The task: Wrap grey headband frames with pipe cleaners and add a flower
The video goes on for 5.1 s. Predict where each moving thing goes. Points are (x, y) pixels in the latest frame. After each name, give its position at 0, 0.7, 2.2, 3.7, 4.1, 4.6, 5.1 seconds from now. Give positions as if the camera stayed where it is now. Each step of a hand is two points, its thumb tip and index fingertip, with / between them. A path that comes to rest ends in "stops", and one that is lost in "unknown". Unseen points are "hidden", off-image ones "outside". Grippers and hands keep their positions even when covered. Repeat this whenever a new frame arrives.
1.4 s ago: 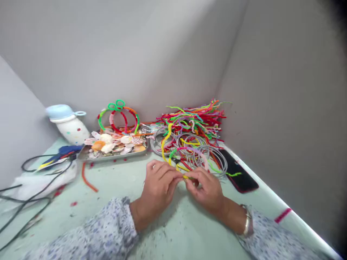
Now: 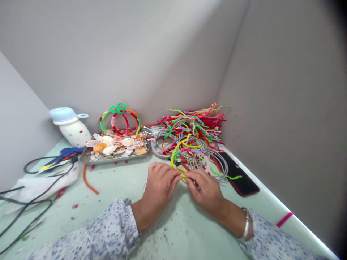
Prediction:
yellow pipe cleaner: (176, 148) (177, 156) (184, 175) (177, 190) (177, 193) (176, 195) (170, 215)
left hand: (180, 177)/(182, 176) (179, 178)/(183, 181) (183, 183)/(184, 180) (182, 178)/(180, 187) (182, 180)/(182, 187) (182, 180)/(177, 187) (180, 186)/(176, 190)
right hand: (188, 179)/(185, 175) (189, 181)/(184, 177) (192, 175)/(188, 171) (189, 181)/(185, 178) (189, 183)/(184, 180) (190, 184)/(185, 181) (189, 187)/(184, 183)

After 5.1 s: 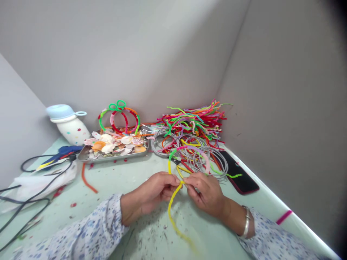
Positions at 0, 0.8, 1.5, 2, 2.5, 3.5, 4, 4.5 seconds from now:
yellow pipe cleaner: (170, 214) (173, 212) (170, 213) (167, 213) (168, 215) (162, 209) (158, 201) (156, 196)
left hand: (180, 185)/(176, 188) (181, 181)/(182, 178) (178, 182)/(181, 178) (179, 184)/(181, 180) (179, 182)/(182, 181) (180, 178)/(183, 180) (181, 177)/(182, 183) (180, 176)/(179, 183)
right hand: (189, 185)/(185, 182) (191, 179)/(187, 177) (190, 181)/(187, 178) (190, 182)/(187, 179) (190, 182)/(186, 180) (187, 183)/(183, 174) (187, 183)/(184, 181) (186, 182)/(184, 182)

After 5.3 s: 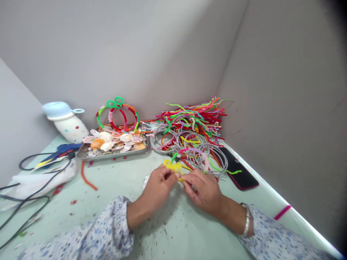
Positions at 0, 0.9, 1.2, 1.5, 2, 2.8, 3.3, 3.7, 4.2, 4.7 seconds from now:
yellow pipe cleaner: (170, 165) (170, 153) (177, 156) (165, 146) (163, 142) (176, 148) (177, 149) (175, 155) (175, 159) (183, 174)
left hand: (179, 174)/(175, 182) (178, 176)/(182, 173) (178, 176)/(182, 171) (179, 176)/(182, 172) (179, 175)/(183, 170) (177, 173)/(181, 175) (178, 172)/(181, 176) (178, 172)/(182, 175) (177, 172)/(180, 179) (175, 173)/(181, 171)
right hand: (185, 181)/(181, 179) (187, 175)/(184, 173) stops

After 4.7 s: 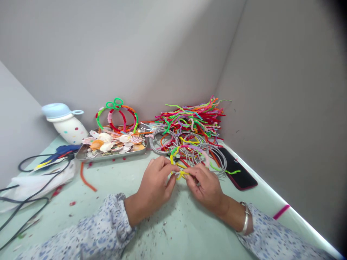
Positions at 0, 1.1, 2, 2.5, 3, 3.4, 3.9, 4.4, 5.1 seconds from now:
yellow pipe cleaner: (182, 174) (178, 188) (161, 205) (145, 193) (146, 193) (147, 171) (150, 166) (158, 157) (158, 157)
left hand: (174, 174)/(180, 171) (178, 176)/(179, 173) (180, 176)/(181, 178) (181, 174)/(178, 180) (179, 172)/(180, 178) (178, 171)/(176, 181) stops

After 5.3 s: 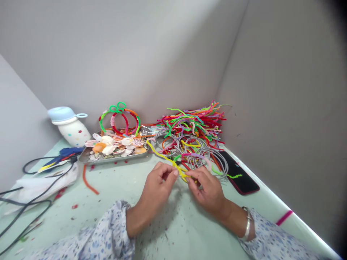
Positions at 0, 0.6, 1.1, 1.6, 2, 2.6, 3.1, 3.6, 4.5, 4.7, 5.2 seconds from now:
yellow pipe cleaner: (164, 157) (164, 157) (168, 153) (173, 150) (174, 150) (174, 153) (174, 154) (183, 174) (184, 178) stops
left hand: (177, 172)/(178, 176) (180, 179)/(184, 176) (178, 179)/(182, 178) (177, 179)/(181, 178) (179, 180)/(184, 176) (179, 181)/(183, 179) (181, 178)/(184, 176) (181, 182)/(183, 176) (180, 179)/(183, 180) (180, 179)/(184, 182) (183, 178)/(186, 185)
right hand: (189, 179)/(186, 174) (190, 179)/(187, 176) (189, 181)/(185, 174) (188, 182)/(182, 176) (189, 180)/(185, 175) (188, 182)/(184, 176) (190, 180)/(185, 175) (194, 173)/(190, 170) (190, 179)/(185, 175) stops

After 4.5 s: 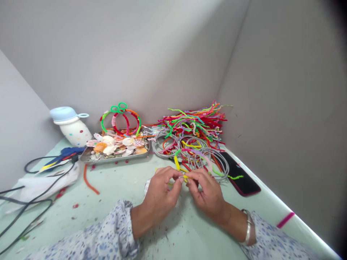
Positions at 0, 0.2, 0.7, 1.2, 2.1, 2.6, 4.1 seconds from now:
yellow pipe cleaner: (185, 178) (185, 179) (186, 179) (181, 193) (178, 198) (181, 185) (156, 225)
left hand: (181, 179)/(184, 181) (181, 179)/(185, 182) (183, 179)/(187, 185) (185, 178)/(183, 188) (186, 179)/(184, 189) (184, 186)/(187, 172) (179, 179)/(182, 182)

